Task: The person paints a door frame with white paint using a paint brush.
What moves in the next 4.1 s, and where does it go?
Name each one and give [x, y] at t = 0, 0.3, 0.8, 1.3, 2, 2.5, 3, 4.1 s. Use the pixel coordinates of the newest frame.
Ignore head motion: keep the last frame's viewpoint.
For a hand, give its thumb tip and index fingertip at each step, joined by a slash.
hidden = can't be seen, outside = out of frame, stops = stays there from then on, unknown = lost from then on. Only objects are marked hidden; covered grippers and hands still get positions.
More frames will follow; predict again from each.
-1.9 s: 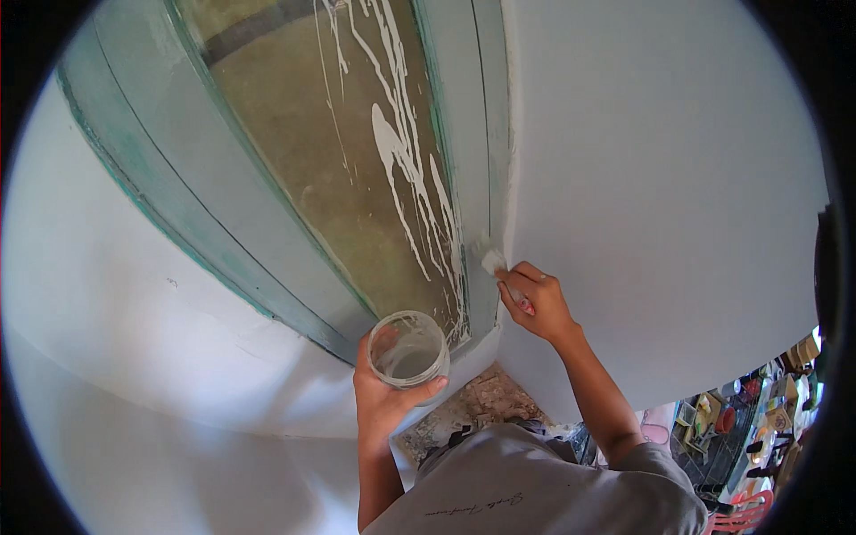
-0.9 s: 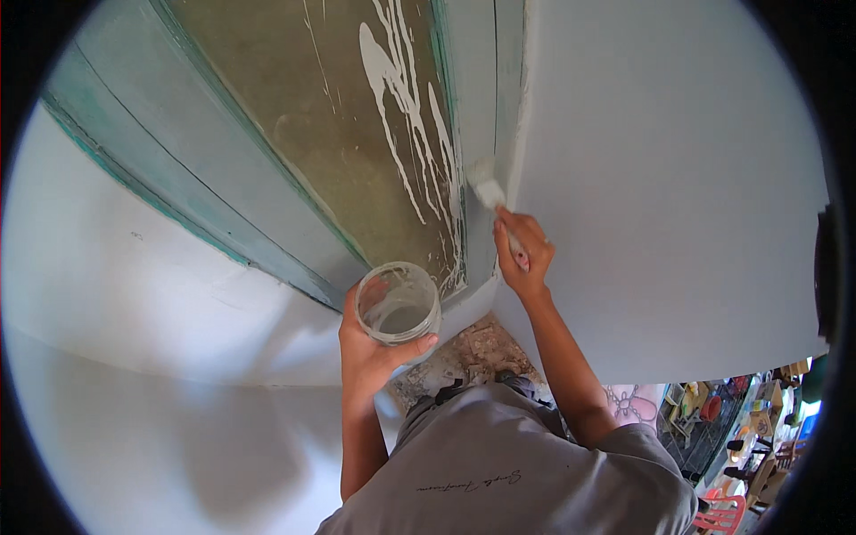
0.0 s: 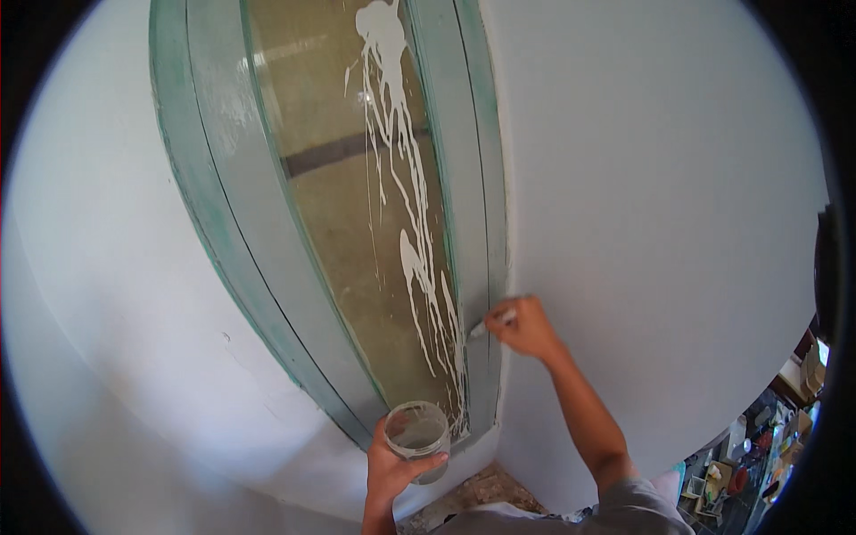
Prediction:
clear plastic paint jar: [419, 436] [425, 433] [416, 435] [411, 436] [394, 440] [411, 440] [423, 446] [441, 444]
paint brush: [492, 322] [491, 106] outside [495, 120] outside [495, 243] [501, 381] [504, 426]
left hand: [449, 456]/[408, 414] [452, 453]/[412, 414] [444, 453]/[408, 412] [434, 452]/[404, 413] [422, 456]/[383, 419] [442, 460]/[396, 425] [454, 466]/[411, 428] [466, 468]/[425, 419]
right hand: [492, 320]/[492, 319] [482, 96]/[498, 110] outside [496, 111]/[498, 115] outside [502, 252]/[498, 244] [502, 386]/[500, 378] [517, 425]/[511, 416]

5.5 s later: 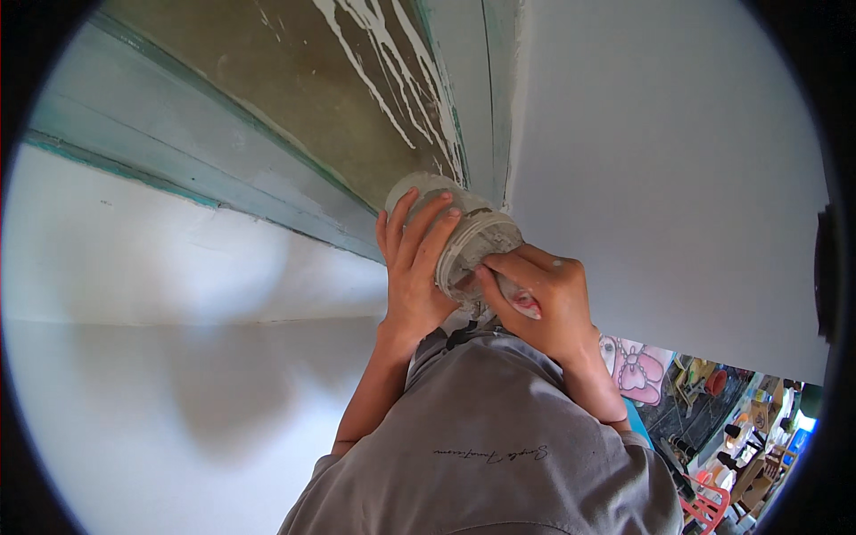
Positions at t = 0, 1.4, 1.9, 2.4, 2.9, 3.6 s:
clear plastic paint jar: [452, 234] [439, 248] [457, 240] [423, 220] [284, 136] [178, 215]
paint brush: [506, 286] [487, 294] [512, 288] [508, 299] [352, 196] hidden
left hand: [477, 267]/[454, 209] [459, 290]/[415, 207] [472, 280]/[428, 193] [446, 275]/[386, 159] [346, 256]/[277, 73] [216, 309]/[169, 153]
right hand: [488, 275]/[492, 267] [494, 307]/[496, 290] [520, 293]/[521, 272] [506, 300]/[503, 280] [480, 272]/[444, 192] unknown

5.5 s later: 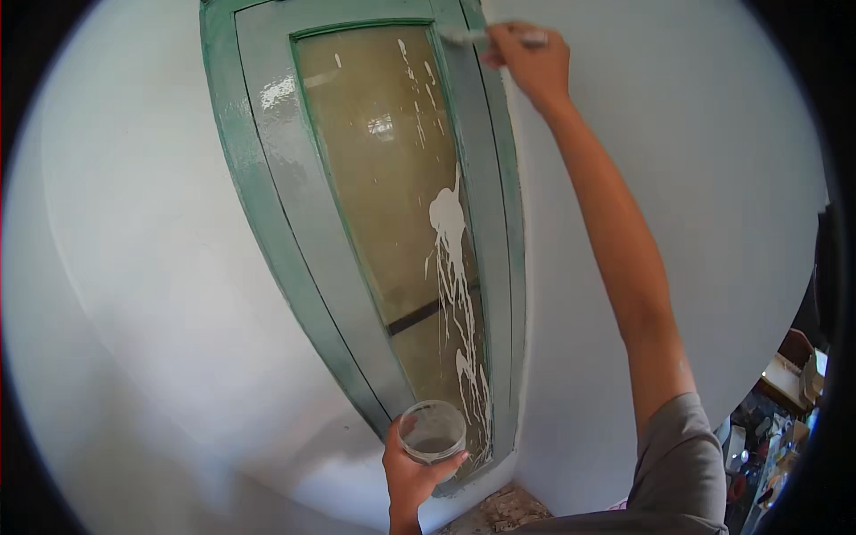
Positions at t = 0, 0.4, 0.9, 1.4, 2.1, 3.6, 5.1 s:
clear plastic paint jar: [433, 435] [439, 433] [431, 432] [438, 432] [449, 437] stops
paint brush: [492, 37] [524, 151] [486, 22] [526, 253] [491, 41] [500, 29] [513, 98]
left hand: [466, 454]/[414, 417] [471, 454]/[420, 414] [463, 453]/[411, 415] [469, 453]/[421, 413] [479, 460]/[431, 417] stops
right hand: [492, 20]/[492, 29] [516, 138]/[524, 150] [498, 8]/[506, 16] [524, 235]/[524, 243] [493, 38]/[494, 50] [499, 7]/[503, 16] [507, 94]/[503, 98]

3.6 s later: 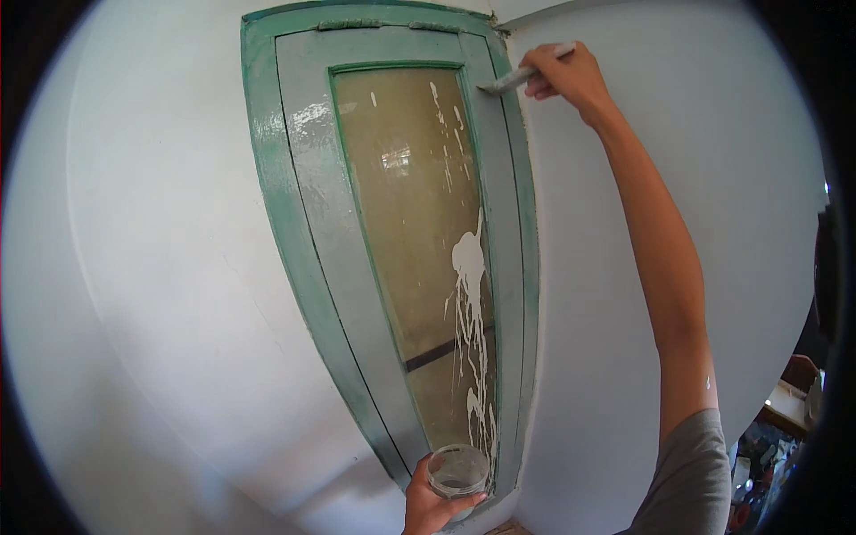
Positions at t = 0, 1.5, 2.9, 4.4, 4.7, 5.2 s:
paint brush: [524, 74] [534, 144] [518, 493] [501, 482] [509, 464] [502, 459]
right hand: [524, 51]/[527, 60] [529, 139]/[524, 143] [524, 496]/[521, 483] [503, 482]/[494, 470] [511, 456]/[506, 460] [498, 451]/[500, 454]

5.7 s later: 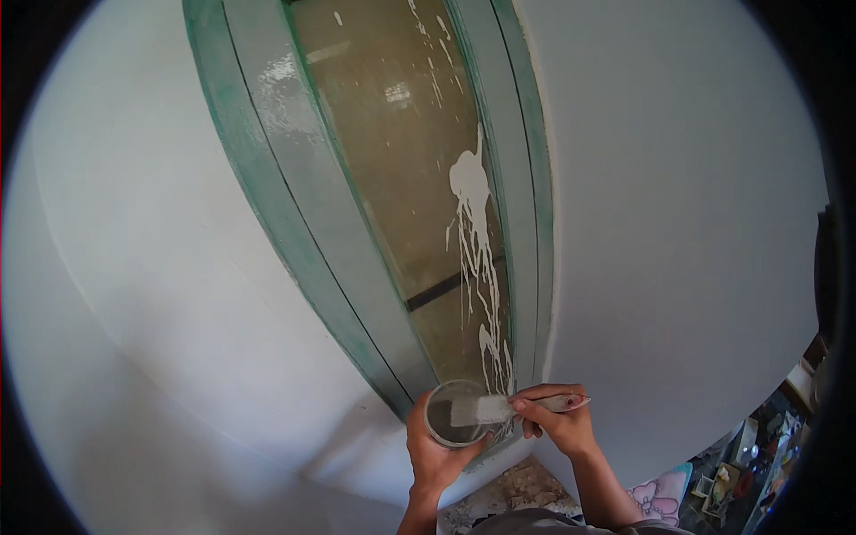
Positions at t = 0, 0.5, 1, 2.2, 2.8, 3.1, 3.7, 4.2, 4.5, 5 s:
clear plastic paint jar: [457, 413] [468, 409] [462, 407] [468, 417] [474, 430] [478, 433] [487, 442] [488, 439] [470, 439] [476, 437]
paint brush: [516, 407] [528, 417] [583, 282] [570, 258] [572, 195] [574, 280] [565, 134] [565, 56] [569, 153] [561, 41]
left hand: [487, 434]/[441, 394] [492, 429]/[457, 390] [490, 427]/[440, 386] [504, 435]/[449, 393] [509, 448]/[452, 406] [510, 449]/[457, 409] [520, 459]/[465, 420] [520, 458]/[465, 417] [503, 458]/[452, 418] [507, 460]/[456, 411]
right hand: [513, 407]/[510, 400] [520, 415]/[520, 408] [577, 287]/[581, 268] [569, 260]/[568, 244] [566, 196]/[563, 183] [570, 276]/[566, 264] [559, 136]/[558, 120] [545, 62]/[543, 59] [564, 148]/[561, 136] [551, 46]/[546, 39]

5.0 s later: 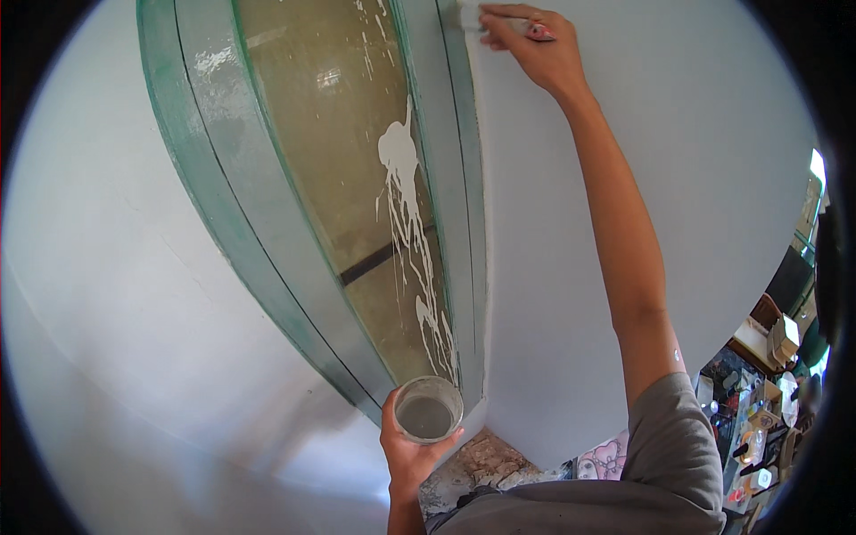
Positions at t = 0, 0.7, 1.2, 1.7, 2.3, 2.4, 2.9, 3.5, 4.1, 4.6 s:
clear plastic paint jar: [428, 411] [447, 371] [461, 370] [457, 369] [457, 357] [460, 356] [460, 352] [449, 353] [446, 376] [441, 375]
paint brush: [498, 23] [531, 370] [508, 397] [502, 397] [527, 350] [519, 348] [516, 347] [508, 338] [514, 28] outside
left hand: [463, 431]/[404, 387] [472, 393]/[433, 347] [487, 388]/[463, 358] [477, 386]/[461, 361] [478, 377]/[429, 338] [486, 376]/[436, 336] [494, 372]/[444, 336] [487, 371]/[435, 334] [481, 392]/[427, 356] [475, 391]/[419, 352]
right hand: [487, 27]/[483, 21] [529, 363]/[525, 357] [489, 387]/[490, 384] [484, 385]/[484, 379] [544, 337]/[530, 340] [543, 336]/[526, 339] [525, 353]/[517, 337] [516, 348]/[508, 331] [502, 24]/[506, 13] outside

